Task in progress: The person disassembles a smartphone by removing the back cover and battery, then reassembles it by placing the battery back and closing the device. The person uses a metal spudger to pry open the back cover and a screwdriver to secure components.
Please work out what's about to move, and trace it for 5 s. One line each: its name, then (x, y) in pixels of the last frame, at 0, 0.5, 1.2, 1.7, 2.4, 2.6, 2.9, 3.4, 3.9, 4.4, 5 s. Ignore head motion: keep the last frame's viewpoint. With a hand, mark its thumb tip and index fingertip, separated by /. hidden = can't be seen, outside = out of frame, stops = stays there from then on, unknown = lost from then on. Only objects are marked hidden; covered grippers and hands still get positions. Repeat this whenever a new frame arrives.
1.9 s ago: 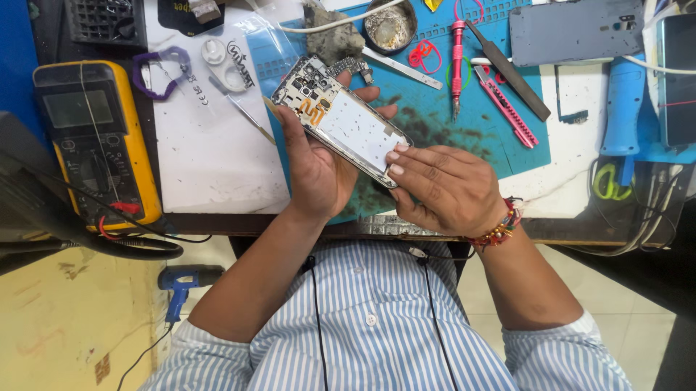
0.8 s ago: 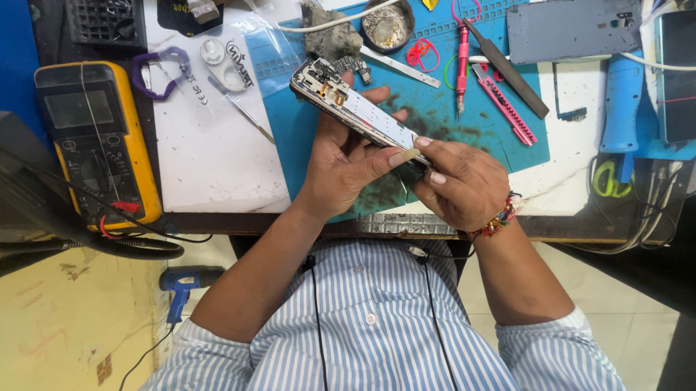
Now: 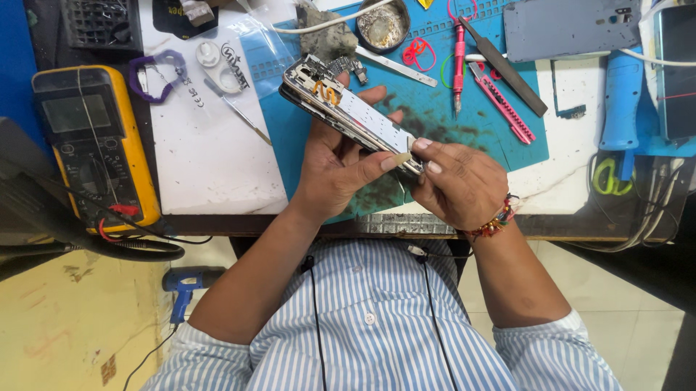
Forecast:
smartphone body with circuit board: (350, 122) (350, 123) (359, 136) (352, 138) (353, 140) (354, 140) (355, 127) (348, 124) (357, 138) (359, 158) (359, 157)
silver phone midframe cover: (353, 115) (353, 116) (362, 128) (358, 130) (361, 132) (358, 134) (359, 122) (348, 124) (357, 138) (359, 158) (359, 157)
left hand: (387, 161)/(346, 79) (389, 167)/(344, 80) (413, 181)/(346, 86) (412, 174)/(343, 94) (412, 173)/(343, 101) (413, 174)/(339, 97) (397, 183)/(351, 82) (263, 125)/(358, 80) (293, 99)/(374, 78) (302, 105)/(379, 97) (305, 92)/(390, 113)
right hand: (421, 166)/(433, 163) (426, 168)/(432, 161) (376, 163)/(400, 129) (365, 157)/(391, 131) (383, 156)/(399, 142) (383, 167)/(399, 146) (400, 185)/(422, 104) (364, 200)/(407, 128) (377, 140)/(390, 123) (381, 159)/(397, 147) (390, 154)/(401, 139)

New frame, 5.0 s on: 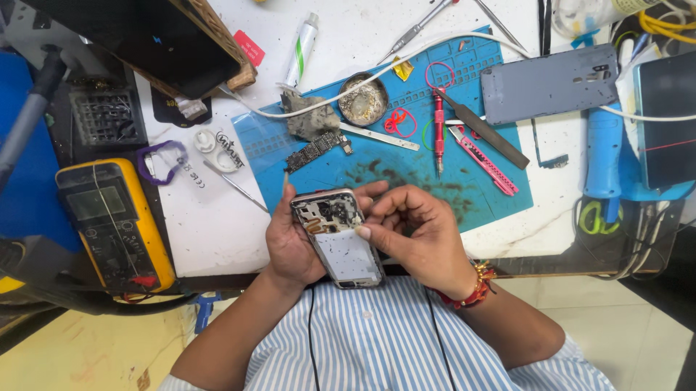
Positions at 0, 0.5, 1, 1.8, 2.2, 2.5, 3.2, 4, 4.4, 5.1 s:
smartphone body with circuit board: (337, 238) (338, 240) (337, 251) (357, 250) (352, 240) (351, 241) (345, 239) (351, 255) stops
silver phone midframe cover: (337, 238) (338, 240) (337, 251) (357, 250) (352, 240) (351, 241) (345, 239) (351, 255) stops
SIM card tray: hidden hidden hidden hidden (376, 205) (386, 209) (388, 177) stops
left hand: (284, 182)/(361, 200) (292, 184)/(358, 205) (297, 192)/(361, 203) (314, 195)/(383, 203) (299, 191)/(378, 199) (299, 191)/(376, 200) (286, 191)/(369, 199) (299, 201)/(377, 212) (310, 202)/(383, 217) (310, 201)/(380, 215)
right hand: (366, 230)/(375, 215) (360, 238)/(370, 216) (361, 246)/(369, 229) (383, 241)/(401, 224) (385, 212)/(377, 198) (396, 210)/(382, 201) (417, 184)/(415, 174) (377, 204)/(376, 205) (364, 196)/(379, 203) (365, 189)/(379, 206)

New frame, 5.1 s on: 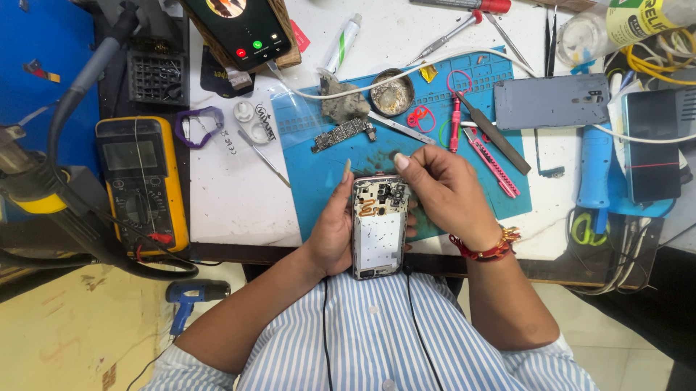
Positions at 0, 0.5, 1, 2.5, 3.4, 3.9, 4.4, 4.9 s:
smartphone body with circuit board: (378, 226) (379, 224) (357, 186) (352, 181) (334, 173) (339, 155) (343, 157) (341, 165)
silver phone midframe cover: (378, 226) (379, 223) (359, 186) (354, 179) (364, 158) (377, 131) (408, 127) (395, 136)
phone battery: hidden hidden hidden hidden (349, 190) (359, 174) (352, 171) (351, 179)
left hand: (343, 171)/(405, 193) (341, 170)/(404, 185) (296, 157)/(368, 145) (288, 164)/(352, 145) (309, 156)/(359, 133) (343, 140)/(359, 112) (287, 129)/(356, 112) (272, 136)/(357, 121)
right hand: (401, 161)/(408, 182) (414, 191)/(411, 193) (363, 242)/(399, 178) (361, 231)/(394, 191) (373, 215)/(394, 179) (396, 186)/(399, 156) (436, 163)/(429, 146) (451, 153)/(459, 138)

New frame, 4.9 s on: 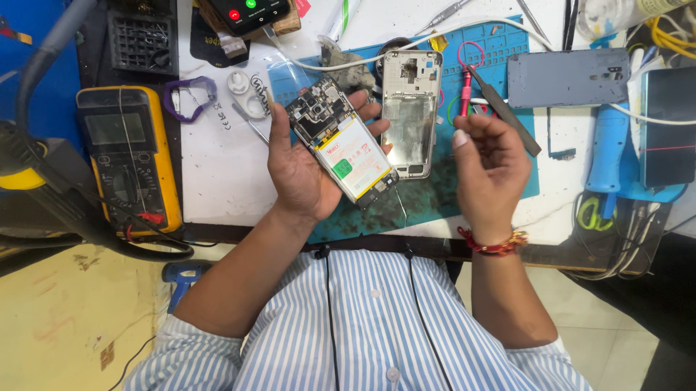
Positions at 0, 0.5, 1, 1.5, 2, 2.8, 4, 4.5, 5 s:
smartphone body with circuit board: (343, 143) (350, 174) (359, 188) (363, 188) (362, 191) (357, 189) (364, 200) (372, 210) (370, 216)
phone battery: (353, 159) (355, 195) (365, 209) (372, 214) (369, 220) (370, 215) (370, 232) (374, 230) (370, 235)
left hand: (268, 110)/(361, 95) (287, 134)/(373, 124) (300, 160)/(375, 136) (313, 167)/(372, 134) (321, 171)/(372, 140) (302, 170)/(360, 132) (315, 189)/(380, 141) (303, 159)/(400, 155) (316, 164)/(401, 167)
right hand: (461, 132)/(470, 116) (356, 201)/(370, 159) (356, 234)/(365, 172) (361, 248)/(368, 182) (340, 266)/(366, 189) (358, 258)/(365, 184) (345, 317)/(372, 200) (392, 203)/(399, 191) (389, 212)/(394, 199)

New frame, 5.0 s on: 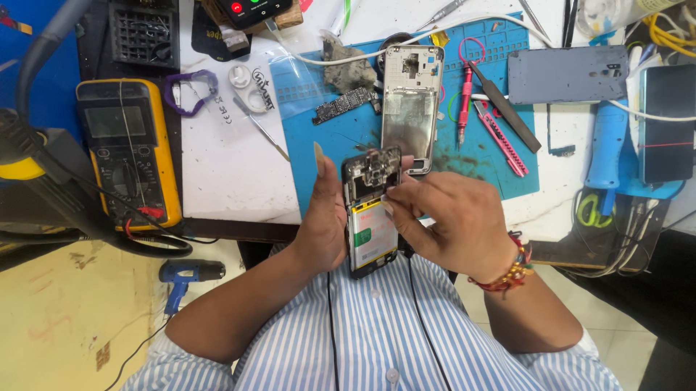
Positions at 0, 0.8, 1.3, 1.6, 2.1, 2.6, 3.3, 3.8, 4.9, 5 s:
smartphone body with circuit board: (372, 212) (338, 167) (445, 175) (332, 157) (320, 176) (316, 177) (315, 176) (330, 168) (388, 198) (379, 194)
silver phone midframe cover: (411, 109) (411, 109) (411, 109) (411, 109) (411, 109) (411, 109) (424, 81) (449, 80) stops
phone battery: (373, 230) (357, 189) (444, 167) (489, 155) (492, 144) stops
left hand: (318, 159)/(403, 163) (317, 137)/(349, 108) (457, 201)/(463, 119) (329, 129)/(353, 98) (291, 150)/(320, 126) (286, 146)/(320, 128) (284, 146)/(320, 122) (300, 141)/(332, 116) (350, 203)/(362, 198) (349, 203)/(359, 195)
right hand: (392, 207)/(397, 194) (370, 231)/(393, 164) (482, 175)/(439, 142) (561, 162)/(494, 125) (334, 115)/(312, 75) (305, 82)/(287, 43) (405, 113)/(427, 72) (353, 197)/(369, 156) (405, 225)/(409, 182) (391, 222)/(398, 193)

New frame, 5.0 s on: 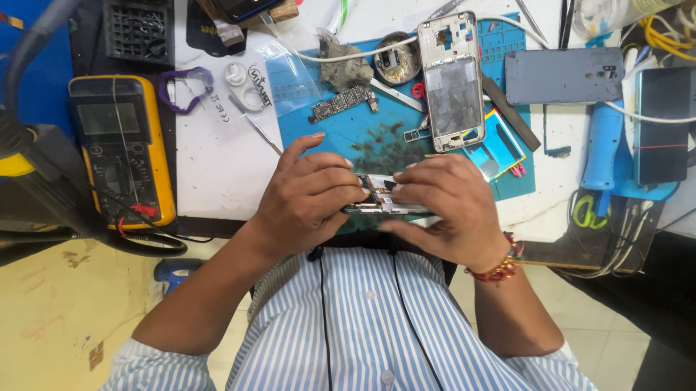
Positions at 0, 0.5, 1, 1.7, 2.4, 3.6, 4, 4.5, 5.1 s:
smartphone body with circuit board: (381, 195) (378, 194) (378, 194) (381, 196) (381, 193) (379, 193) (381, 193) (388, 172) (390, 190)
left hand: (350, 204)/(361, 196) (356, 209)/(361, 194) (354, 208)/(367, 195) (356, 211)/(368, 195) (360, 211)/(371, 195) (353, 206)/(369, 197) (357, 200)/(369, 197) (382, 211)/(393, 188) (378, 214)/(380, 159)
right hand: (393, 224)/(401, 195) (388, 208)/(393, 197) (388, 208)/(392, 197) (390, 208)/(395, 196) (390, 207)/(395, 195) (388, 210)/(393, 198) (389, 210)/(393, 198) (387, 205)/(391, 190) (394, 210)/(402, 200)

